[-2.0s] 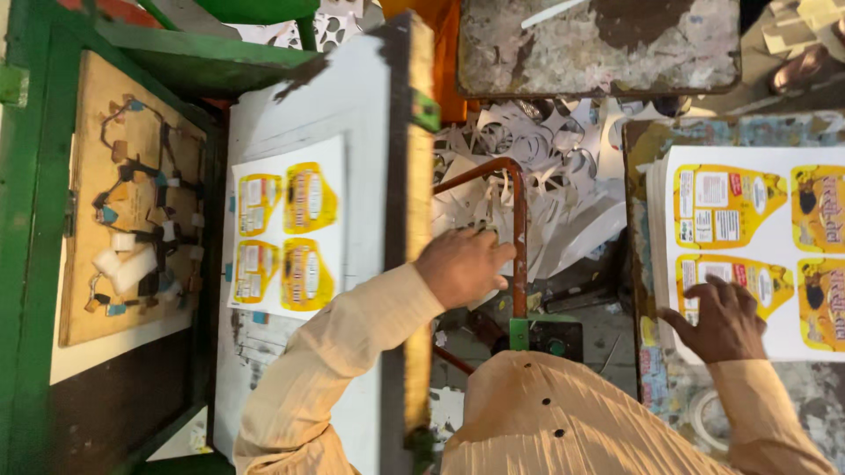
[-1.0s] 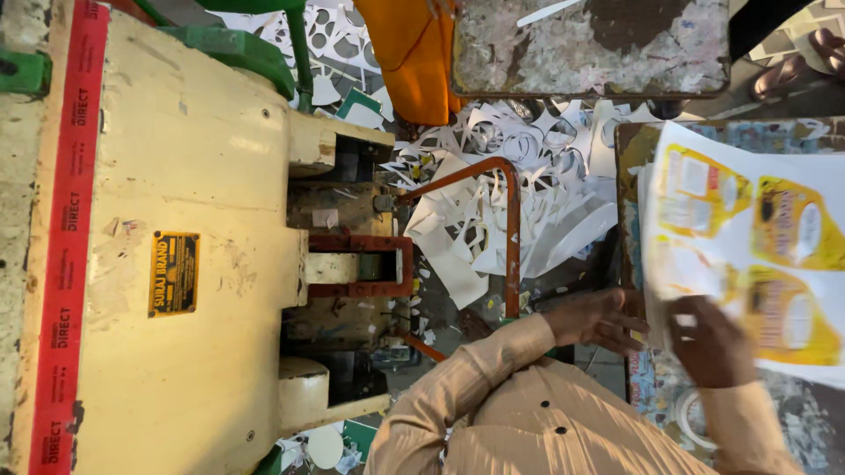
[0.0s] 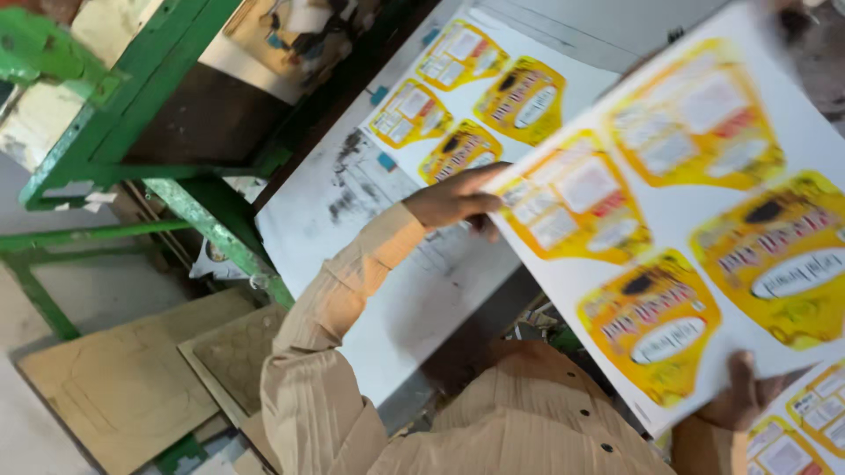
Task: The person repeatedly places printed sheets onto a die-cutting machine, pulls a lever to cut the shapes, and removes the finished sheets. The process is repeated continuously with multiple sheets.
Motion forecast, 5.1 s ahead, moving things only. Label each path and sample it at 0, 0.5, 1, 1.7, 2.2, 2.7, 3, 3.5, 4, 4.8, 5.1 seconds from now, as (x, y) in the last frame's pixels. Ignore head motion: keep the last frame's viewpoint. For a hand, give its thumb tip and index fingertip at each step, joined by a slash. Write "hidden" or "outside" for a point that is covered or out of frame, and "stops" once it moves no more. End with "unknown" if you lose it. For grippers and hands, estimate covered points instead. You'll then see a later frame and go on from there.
printed sheet with yellow labels: (680, 224) (494, 107) (457, 90) (445, 102) stops
printed sheet with yellow labels: (808, 435) (808, 435) (808, 435) (808, 435) (808, 435) (808, 435) outside outside (776, 314) (466, 120) (440, 100)
left hand: (504, 204)/(522, 174) (366, 124)/(369, 117) (359, 113)/(350, 115) (391, 103)/(380, 87) (593, 283)/(619, 262) (601, 355)/(614, 347) (621, 397)/(629, 391) (690, 405)/(700, 398) (721, 234)/(750, 208) (366, 129)/(370, 125) (365, 123)/(358, 130)
right hand: (732, 353)/(764, 316) (536, 188)/(546, 147) (489, 135)/(498, 108) (559, 356)/(564, 334) (715, 433)/(758, 439) (714, 471)/outside outside (668, 468)/(697, 457) (673, 384)/(665, 359) (533, 197)/(541, 156) (499, 158)/(513, 120)

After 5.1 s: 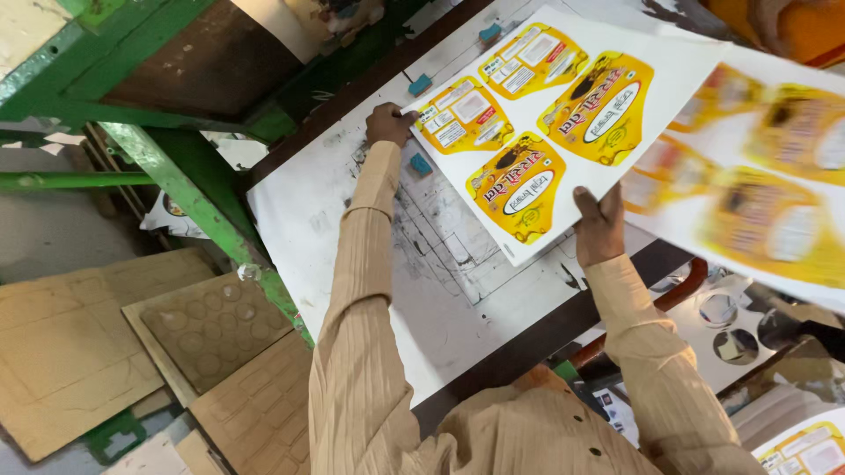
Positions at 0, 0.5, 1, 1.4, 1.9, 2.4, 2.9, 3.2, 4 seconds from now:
printed sheet with yellow labels: (539, 125) (518, 132) (533, 118) stops
printed sheet with yellow labels: (808, 451) (808, 451) (808, 451) (808, 451) (808, 451) outside outside outside (639, 229)
left hand: (414, 114)/(404, 120) (394, 107)/(392, 113) (395, 100)/(377, 82) (597, 279)/(605, 270) (613, 372)/(623, 362) (636, 404)/(636, 405) (692, 454)/(695, 451) (801, 418)/(829, 421) (465, 203)/(477, 170)
right hand: (575, 192)/(595, 154) (612, 315)/(611, 291) (578, 391)/(575, 375) (669, 417)/(671, 403) outside outside outside (637, 459)/(626, 444) (697, 340)/(729, 300)

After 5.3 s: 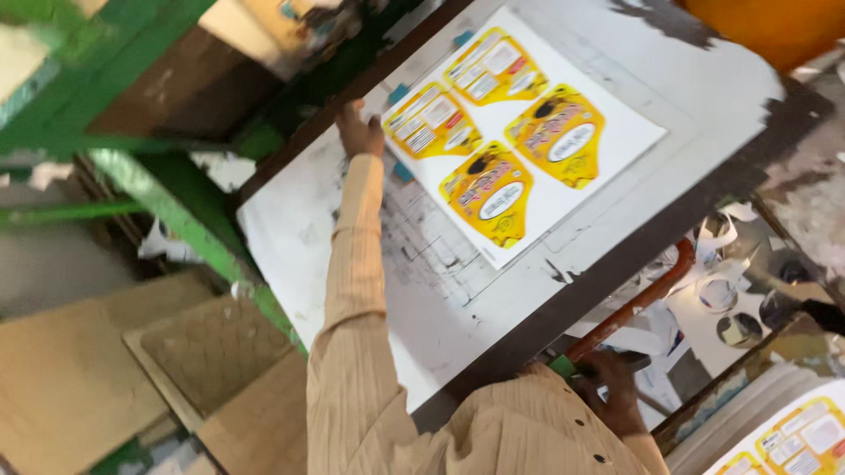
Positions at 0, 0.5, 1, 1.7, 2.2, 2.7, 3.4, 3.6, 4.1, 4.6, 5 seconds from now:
printed sheet with yellow labels: (799, 442) (799, 442) (799, 442) outside outside (771, 388) (520, 140) (484, 121) (474, 123) stops
left hand: (376, 117)/(362, 102) (601, 235)/(615, 218) (623, 371)/(639, 355) (649, 441)/(651, 442) (671, 440)/(684, 436) (764, 288)/(789, 264) (382, 134)/(388, 129) (370, 121)/(369, 122) (357, 103)/(353, 107) (414, 110)/(413, 98) (571, 288)/(586, 270)
right hand: (581, 377)/(587, 354) (612, 419)/(637, 395) outside outside outside/(665, 472) (689, 441)/(668, 414) (572, 234)/(589, 194) (532, 179)/(545, 142) (562, 238)/(579, 203) (551, 382)/(570, 345) (650, 414)/(675, 405)

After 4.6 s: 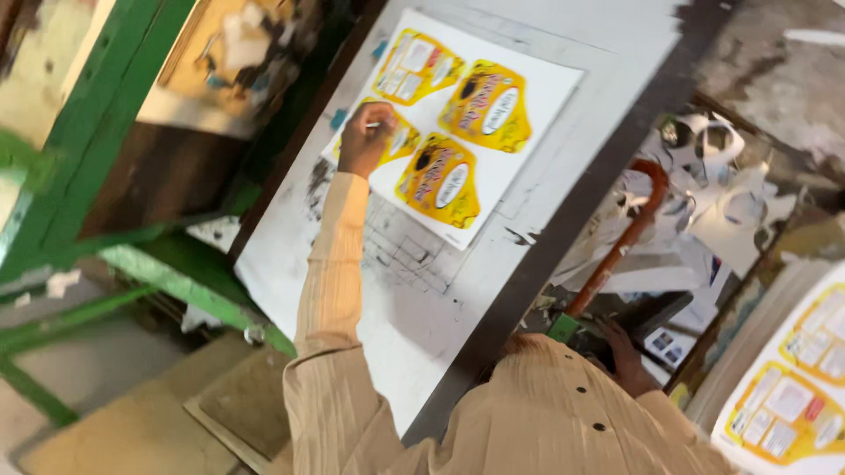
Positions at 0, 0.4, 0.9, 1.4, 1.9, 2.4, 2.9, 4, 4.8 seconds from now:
printed sheet with yellow labels: (792, 389) (792, 389) (792, 389) outside outside (798, 306) (550, 162) (449, 105) (449, 105)
left hand: (390, 123)/(388, 111) (571, 264)/(583, 243) (633, 344)/(654, 328) (661, 403)/(663, 399) (707, 363)/(724, 351) (666, 233)/(692, 204) (389, 183)/(394, 168) (331, 126)/(321, 120) (620, 275)/(639, 255)
right hand: (584, 360)/(596, 319) (690, 373)/(713, 360) (731, 454)/(750, 460) outside (650, 447)/(658, 432) (752, 398)/(745, 356) (631, 246)/(647, 202) (595, 285)/(593, 264) (711, 396)/(743, 385)

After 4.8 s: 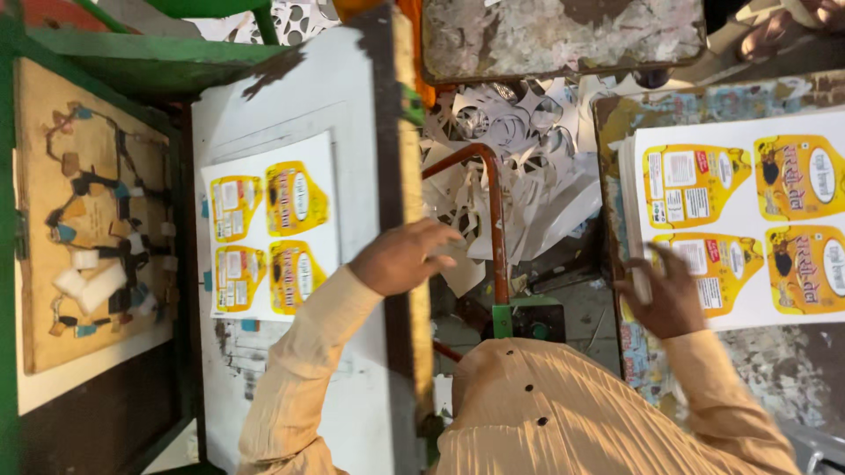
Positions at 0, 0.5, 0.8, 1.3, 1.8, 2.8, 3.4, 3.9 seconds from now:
printed sheet with yellow labels: (755, 227) (755, 227) (745, 242) (699, 262) (565, 158) (266, 197) (248, 203) (275, 199)
left hand: (450, 264)/(454, 238) (536, 299)/(536, 286) (577, 321)/(581, 317) (608, 261)/(610, 251) (465, 148)/(474, 115) (202, 278)/(204, 272) (186, 283)/(183, 281) (181, 292)/(177, 290)
right hand: (615, 288)/(629, 263) (646, 312)/(658, 308) (701, 309)/(710, 312) (588, 353)/(595, 346) (629, 258)/(584, 242) (303, 232)/(285, 190) (264, 231)/(249, 199) (363, 262)/(346, 233)

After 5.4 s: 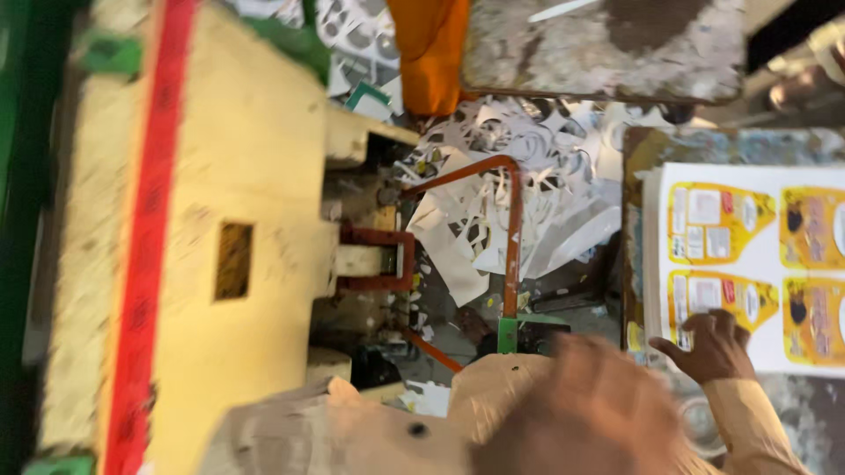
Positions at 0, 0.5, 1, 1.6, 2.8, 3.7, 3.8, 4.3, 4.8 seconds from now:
printed sheet with yellow labels: (776, 270) (805, 248) (775, 260) (463, 247) (276, 211) (127, 256) (127, 256) hidden hidden
printed sheet with yellow labels: hidden hidden hidden (638, 269) (638, 269) (638, 269) (638, 269) (638, 269) (780, 219)
left hand: (577, 412)/(589, 368) (560, 323)/(567, 311) (619, 277)/(632, 280) (442, 226)/(455, 200) (216, 271)/(219, 279) (486, 357)/(505, 303) (514, 360)/(535, 309) (516, 283)/(525, 259) (577, 295)/(588, 292)
right hand: (656, 341)/(690, 323) (680, 324)/(686, 322) (603, 323)/(613, 313) (661, 279)/(640, 234) (378, 226)/(362, 195) (568, 298)/(563, 279) (596, 277)/(594, 260) (663, 324)/(681, 316) (706, 292)/(712, 296)

